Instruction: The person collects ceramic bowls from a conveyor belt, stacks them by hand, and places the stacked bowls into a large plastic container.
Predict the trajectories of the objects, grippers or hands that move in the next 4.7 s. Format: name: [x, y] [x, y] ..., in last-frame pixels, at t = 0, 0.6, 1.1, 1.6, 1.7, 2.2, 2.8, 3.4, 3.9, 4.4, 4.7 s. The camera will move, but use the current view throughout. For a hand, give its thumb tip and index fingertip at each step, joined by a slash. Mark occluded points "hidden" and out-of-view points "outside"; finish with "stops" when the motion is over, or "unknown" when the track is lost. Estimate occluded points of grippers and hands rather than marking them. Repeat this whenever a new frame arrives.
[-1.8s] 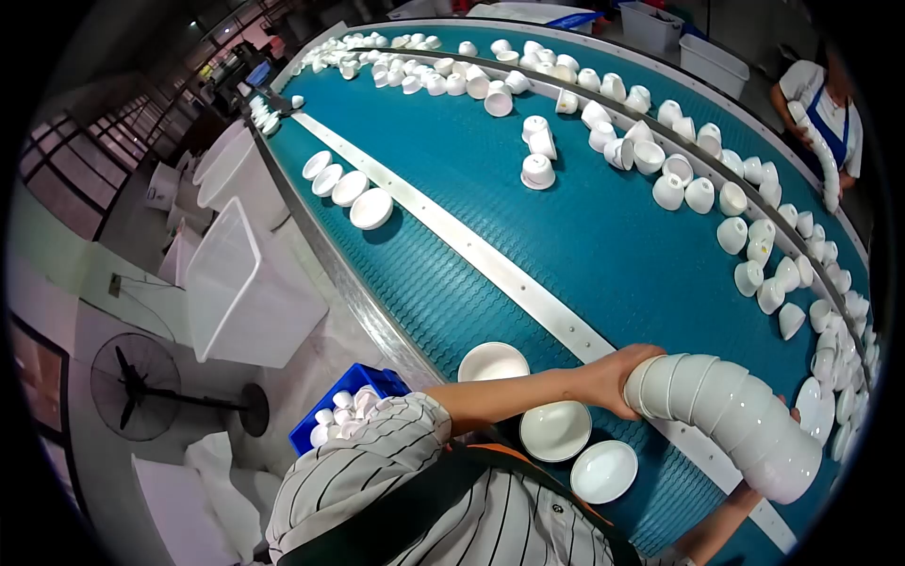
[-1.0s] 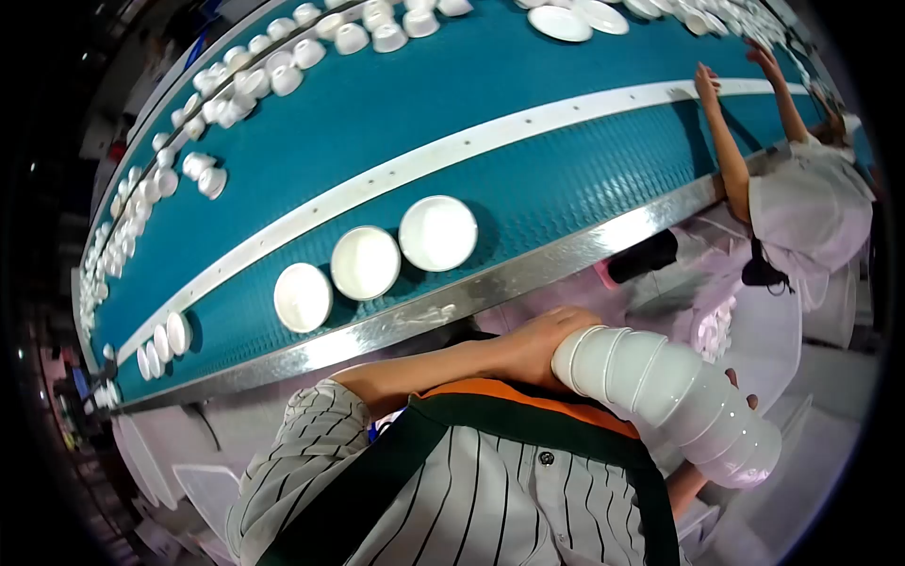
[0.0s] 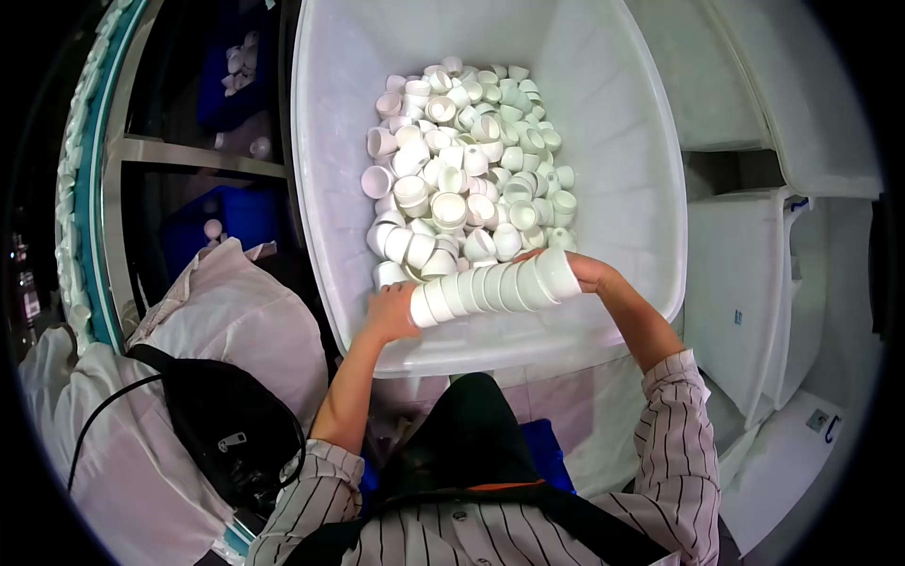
long stack of white bowls: [495, 289] [447, 299] hidden hidden hidden hidden hidden hidden hidden hidden hidden
small white deep bowl: hidden hidden hidden hidden hidden hidden [123, 418] [162, 411] [153, 377] [101, 318] [101, 318]
small white deep bowl: hidden hidden hidden hidden hidden [103, 348] [103, 348] [105, 353] [129, 403] [94, 321] [94, 321]
shallow white bowl: hidden hidden [154, 550] [154, 550] [154, 550] [127, 448] [127, 430] [127, 430] [127, 430] [127, 430] [134, 423]
left hand: [423, 332]/[416, 291] [444, 350]/[422, 311] outside/[323, 557] outside/[239, 560] [233, 563]/[228, 553] [186, 505]/[187, 497] [152, 468]/[155, 465] [150, 421]/[138, 432] [132, 396]/[131, 411] [141, 451]/[147, 455] [144, 436]/[147, 429]
right hand: [538, 267]/[519, 262] [479, 325]/[506, 276] [354, 553]/[347, 543] [233, 555]/[234, 548] [220, 538]/[223, 532] [136, 444]/[125, 438] [113, 438]/[105, 422] [100, 351]/[98, 344] [126, 401]/[130, 401] [82, 330]/[76, 329] [130, 410]/[117, 407]

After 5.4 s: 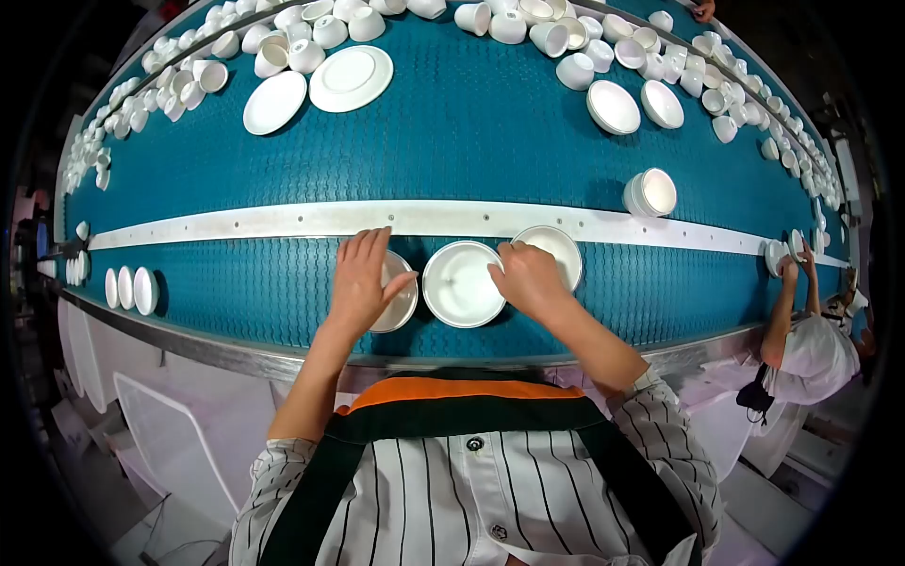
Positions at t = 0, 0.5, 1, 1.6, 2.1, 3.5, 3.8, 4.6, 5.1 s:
small white deep bowl: [645, 198] [645, 198] [645, 198] [645, 198] [645, 198] [750, 233] [774, 234] [797, 237] [806, 240]
small white deep bowl: [655, 191] [655, 191] [655, 191] [655, 191] [655, 191] [758, 229] [782, 232] [803, 236] [811, 239]
shallow white bowl: [464, 283] [476, 300] [518, 298] stops
shallow white bowl: [546, 259] [583, 299] stops
shallow white bowl: [612, 108] [612, 108] [612, 108] [635, 167] [665, 293] [689, 292] stops
shallow white bowl: [662, 103] [662, 103] [664, 103] [718, 220] [703, 289] [712, 288] stops
shallow white bowl: hidden hidden hidden hidden hidden [794, 280] [794, 280] [803, 280] [816, 288]
left hand: [410, 272]/[387, 230] [534, 293]/[531, 248] [594, 190]/[572, 162] [621, 175]/[615, 168] [657, 273]/[659, 256] [759, 256]/[761, 216] [765, 241]/[764, 212] [784, 242]/[783, 215] [792, 245]/[790, 221]
right hand: [497, 263]/[506, 255] [602, 269]/[609, 255] [674, 130]/[685, 123] [725, 234]/[718, 222] [710, 294]/[702, 286] [752, 221]/[744, 213] [787, 243]/[782, 230] [797, 280]/[806, 263] [806, 288]/[804, 272]

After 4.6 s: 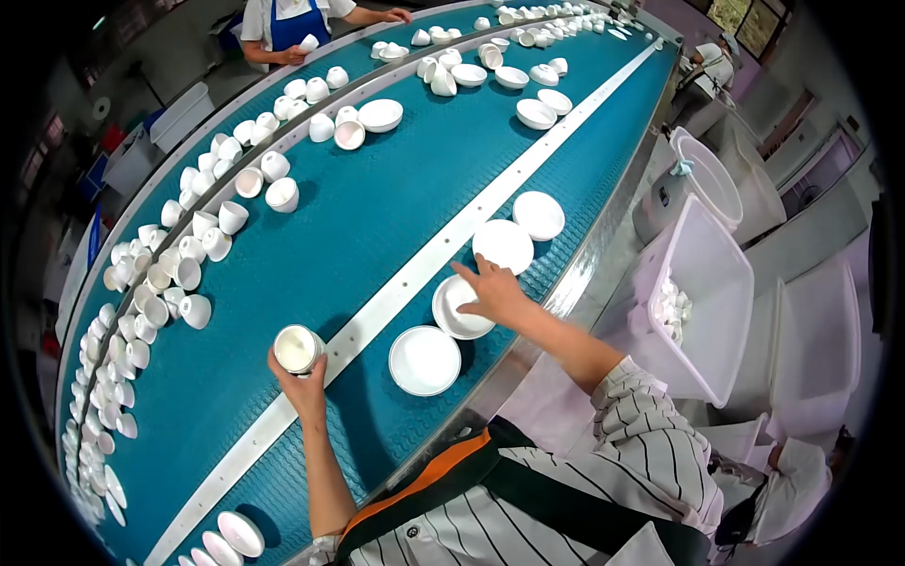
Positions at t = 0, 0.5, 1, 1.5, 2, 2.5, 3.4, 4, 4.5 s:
small white deep bowl: [300, 354] [337, 315] [370, 273] [432, 228] [497, 136] [594, 95] [614, 60] stops
small white deep bowl: [296, 348] [334, 306] [369, 263] [431, 216] [500, 123] [601, 88] [616, 54] stops
shallow white bowl: [464, 306] [488, 308] stops
shallow white bowl: [379, 115] [379, 115] [379, 114] [550, 160] [589, 156] [586, 154] [582, 179] [591, 179] [584, 185]
shallow white bowl: [468, 75] [468, 75] [468, 75] [468, 75] [468, 75] [468, 75] [468, 75] [522, 103] [597, 164]
shallow white bowl: [511, 78] [511, 78] [511, 78] [511, 78] [511, 78] [511, 78] [511, 78] [552, 94] [627, 122]
left hand: [322, 357]/[274, 343] [358, 321]/[307, 314] [389, 294]/[338, 282] [416, 253]/[370, 237] [475, 182]/[424, 165] [572, 161]/[537, 133] [564, 186]/[557, 188] [578, 171]/[562, 172] [594, 167]/[582, 155]
right hand: [466, 304]/[457, 262] [494, 296]/[474, 271] [382, 130]/[381, 131] [561, 180]/[552, 176] [580, 148]/[567, 134] [576, 110]/[566, 112] [548, 77]/[535, 56] [547, 106]/[543, 102] [630, 121]/[620, 110]

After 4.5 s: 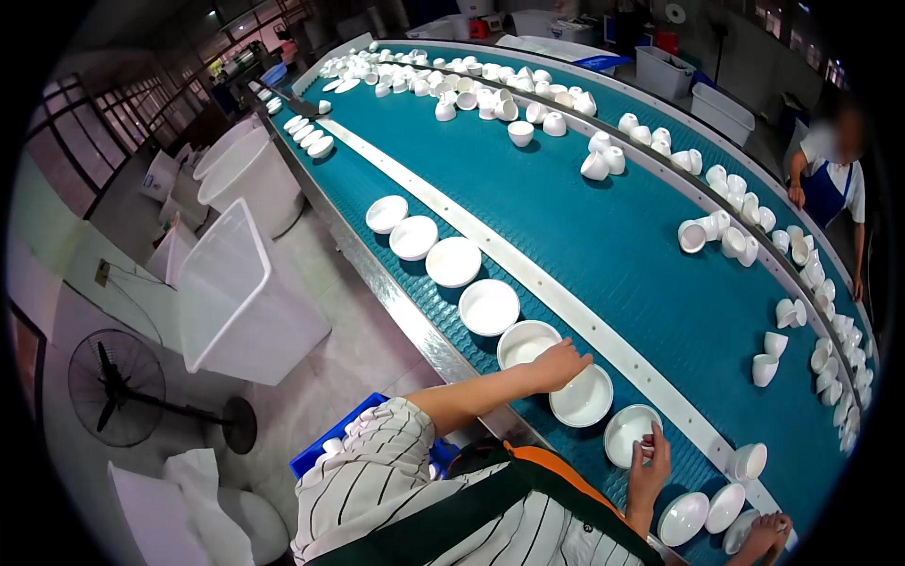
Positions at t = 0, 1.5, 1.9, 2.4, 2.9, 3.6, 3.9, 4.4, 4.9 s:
shallow white bowl: [633, 436] [699, 466] [699, 466] [699, 466] [699, 466] [699, 466] [699, 466] hidden hidden
shallow white bowl: hidden [758, 539] [734, 534] [718, 528] stops
small white deep bowl: [765, 369] [765, 369] [765, 369] [765, 369] [720, 348] [803, 489] [800, 500] [798, 505] hidden
small white deep bowl: hidden [773, 334] [773, 334] [773, 334] [762, 352] [799, 472] [781, 493] [779, 503] [788, 511]
small white deep bowl: hidden hidden hidden hidden hidden [851, 398] [851, 398] [828, 403] hidden
left hand: [566, 374]/[582, 361] [682, 456]/[700, 441] [692, 479]/[703, 470] [711, 509]/[728, 497] [723, 344]/[694, 317] [789, 505]/[808, 459] [786, 513]/[803, 472] [785, 516]/[800, 489] unknown
right hand: [638, 446]/[653, 424] [739, 519]/[761, 510] [736, 542]/[747, 536] [738, 524]/[735, 523] [769, 373]/[790, 341] [802, 490]/[822, 464] [823, 451]/[832, 431] [825, 400]/[828, 387] unknown

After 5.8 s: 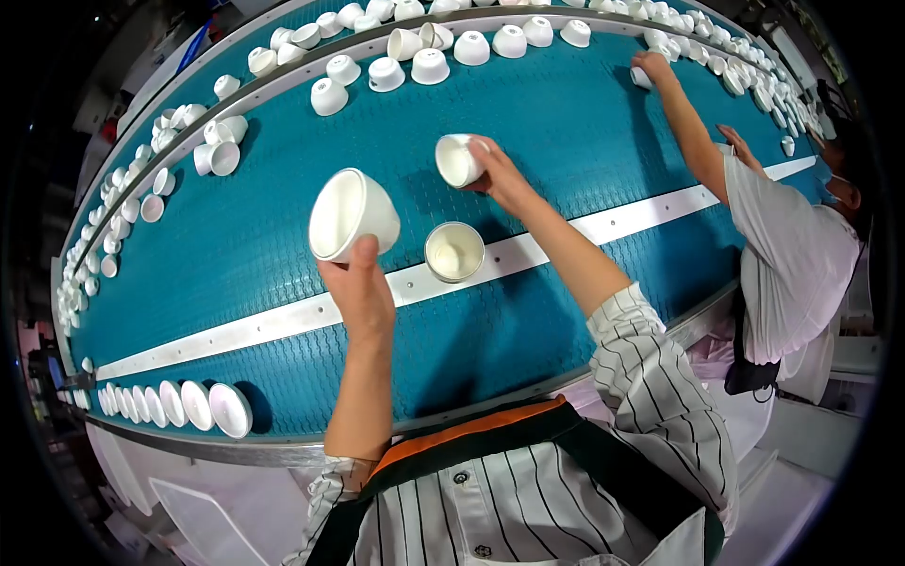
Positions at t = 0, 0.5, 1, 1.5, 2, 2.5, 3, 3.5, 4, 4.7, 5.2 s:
small white deep bowl: [454, 252] [454, 252] [565, 218] [653, 230] hidden hidden hidden hidden hidden hidden hidden
small white deep bowl: [352, 216] [521, 236] [598, 350] [656, 275] [698, 148] [789, 131] [808, 116] [825, 143] hidden hidden hidden
small white deep bowl: [458, 158] [603, 184] [595, 344] [640, 262] [685, 131] [774, 111] [791, 109] [816, 141] [787, 130] [754, 78] hidden
small white cup: hidden hidden [569, 218] [775, 314] [651, 507] hidden hidden hidden hidden hidden hidden
small white deep bowl: hidden hidden hidden hidden hidden hidden outside outside outside [757, 40] [731, 83]
small white deep bowl: hidden hidden hidden hidden hidden hidden outside outside outside outside [653, 48]
left hand: [371, 239]/[332, 203] [535, 271]/[471, 214] [607, 376]/[562, 322] [638, 292]/[601, 234] [684, 154]/[656, 120] [765, 136]/[744, 99] [790, 144]/[752, 90] [810, 168]/[794, 126] [787, 153]/[770, 119] [766, 99]/[734, 70] [744, 102]/[710, 66]
right hand: [464, 153]/[463, 139] [624, 154]/[565, 155] [563, 252]/[564, 184] [791, 325]/[789, 297] [667, 499]/[655, 514] [589, 548]/[588, 559] [854, 267]/[853, 251] [818, 140]/[792, 117] outside [776, 64]/[770, 44] [653, 79]/[633, 54]

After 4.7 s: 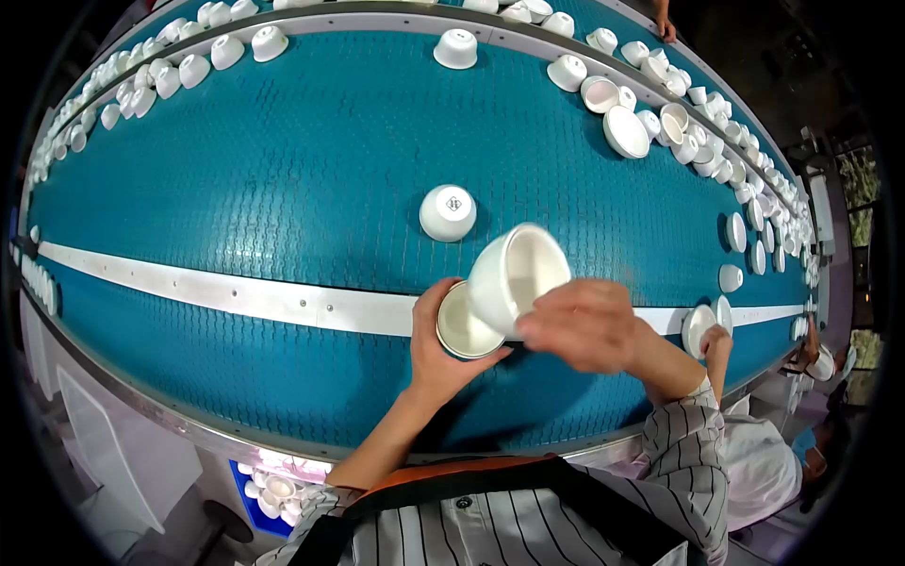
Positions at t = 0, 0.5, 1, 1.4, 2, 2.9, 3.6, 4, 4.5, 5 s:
small white deep bowl: [518, 279] [473, 285] [438, 231] [449, 218] hidden hidden hidden hidden hidden hidden
small white deep bowl: [447, 212] [386, 180] [504, 153] [453, 201] [521, 234] [660, 201] [751, 159] [795, 267] [769, 272] [780, 257]
small white cup: hidden hidden hidden hidden [565, 120] [510, 522] hidden hidden hidden hidden
small white deep bowl: hidden hidden hidden hidden hidden hidden hidden [808, 159] [767, 126] [744, 150]
left hand: [507, 349]/[451, 283] [494, 316]/[446, 247] [467, 267]/[424, 202] [474, 245]/[431, 188] [529, 263]/[498, 212] [660, 224]/[635, 177] [740, 184]/[729, 137] [776, 289]/[775, 244] [758, 283]/[752, 260] [769, 268]/[764, 242]
right hand: [530, 342]/[518, 316] [388, 213]/[365, 177] [529, 145]/[500, 137] [458, 183]/[445, 165] [562, 128]/[565, 133] [522, 524]/[500, 520] [649, 497]/[644, 496] [781, 306]/[780, 298] [720, 117]/[722, 96] [700, 121]/[696, 110]

